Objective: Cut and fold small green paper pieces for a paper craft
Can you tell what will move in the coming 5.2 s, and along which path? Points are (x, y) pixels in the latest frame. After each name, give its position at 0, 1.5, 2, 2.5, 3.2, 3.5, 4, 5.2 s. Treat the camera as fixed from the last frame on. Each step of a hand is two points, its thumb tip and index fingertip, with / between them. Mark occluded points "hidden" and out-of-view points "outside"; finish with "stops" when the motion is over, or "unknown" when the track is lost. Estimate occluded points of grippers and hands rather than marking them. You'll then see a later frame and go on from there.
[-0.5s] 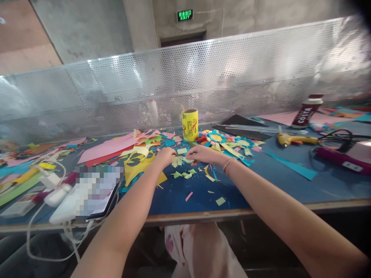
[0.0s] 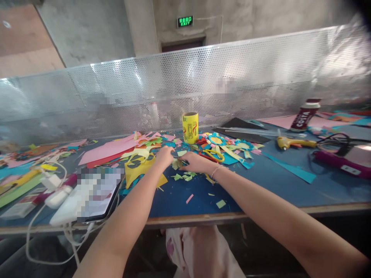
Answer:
small light green paper piece: (176, 164) (183, 147) (179, 143) (174, 141) (172, 138) (172, 137) (171, 137) (178, 140)
red-handled scissors: (211, 156) hidden (206, 158) (202, 156) (195, 153) (195, 154) (195, 153) (202, 159)
left hand: (169, 155)/(175, 152) (183, 148)/(181, 147) (180, 149)/(180, 147) (175, 142)/(174, 140) (174, 140)/(170, 135) (174, 139)/(169, 134) (174, 138)/(170, 134) (176, 141)/(175, 144)
right hand: (180, 168)/(178, 163) (189, 147)/(187, 145) (204, 156)/(206, 155) unknown

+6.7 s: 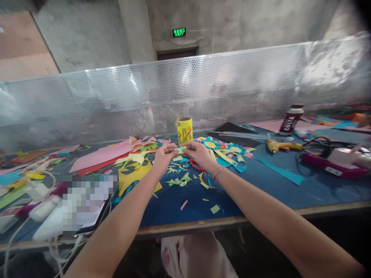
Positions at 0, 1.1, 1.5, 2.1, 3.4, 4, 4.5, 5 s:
right hand: (181, 150)/(181, 147) (181, 152)/(180, 152) (181, 151)/(182, 154) (182, 151)/(183, 155) (183, 153)/(181, 155) (179, 153)/(186, 156) (181, 154)/(183, 152) (182, 152)/(185, 149)

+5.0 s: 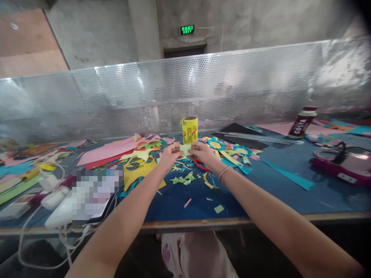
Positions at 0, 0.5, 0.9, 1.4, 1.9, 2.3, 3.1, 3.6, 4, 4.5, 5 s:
right hand: (187, 151)/(189, 148) (189, 149)/(187, 149) (185, 150)/(186, 148) (185, 150)/(186, 148) (186, 150)/(185, 148) (186, 150)/(185, 148) (186, 150)/(184, 150) (188, 151)/(186, 152) (187, 151)/(186, 152) (187, 151)/(186, 153) (193, 148)/(191, 148)

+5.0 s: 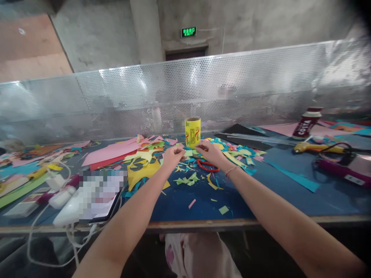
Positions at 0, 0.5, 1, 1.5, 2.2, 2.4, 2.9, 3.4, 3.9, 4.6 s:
left hand: (185, 150)/(184, 152) (190, 151)/(186, 155) (186, 149)/(186, 152) (186, 153)/(187, 150) (187, 150)/(188, 150) (188, 152)/(187, 149) (187, 152)/(187, 149) (188, 149)/(185, 147) (189, 148)/(188, 148) (189, 148)/(190, 148)
right hand: (197, 148)/(194, 149) (191, 152)/(190, 155) (189, 155)/(187, 153) (192, 151)/(192, 152) (193, 151)/(187, 149) (194, 151)/(187, 150) (193, 152)/(186, 152) (192, 150)/(185, 149) stops

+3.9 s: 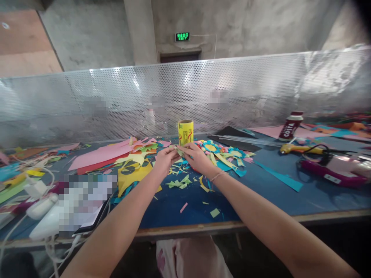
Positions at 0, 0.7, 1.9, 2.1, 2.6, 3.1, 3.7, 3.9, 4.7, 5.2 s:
right hand: (183, 154)/(175, 149) (183, 155)/(175, 151) (183, 158)/(176, 152) (182, 159)/(175, 153) (184, 157)/(177, 144) (186, 152)/(182, 150) (183, 153)/(181, 151) (183, 152)/(182, 151) (186, 148)/(184, 152) (183, 152)/(190, 160)

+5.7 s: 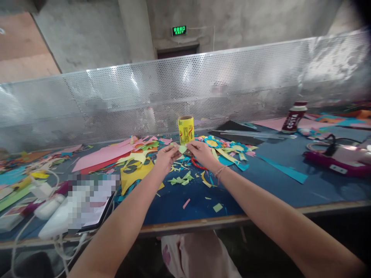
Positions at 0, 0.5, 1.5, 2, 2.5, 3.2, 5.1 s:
small light green paper piece: (183, 149) (184, 152) (180, 150) (180, 148) (181, 147) (182, 149) (163, 141)
left hand: (181, 147)/(178, 147) (183, 147)/(182, 149) (177, 146)/(175, 149) (177, 142)/(177, 148) (184, 149)/(182, 146) (178, 148)/(179, 146) (163, 140)/(161, 142)
right hand: (187, 145)/(190, 152) (185, 148)/(187, 153) (187, 147)/(182, 143) (186, 148)/(180, 147) (187, 146)/(185, 145) (190, 142)/(187, 143) (181, 154)/(184, 157)

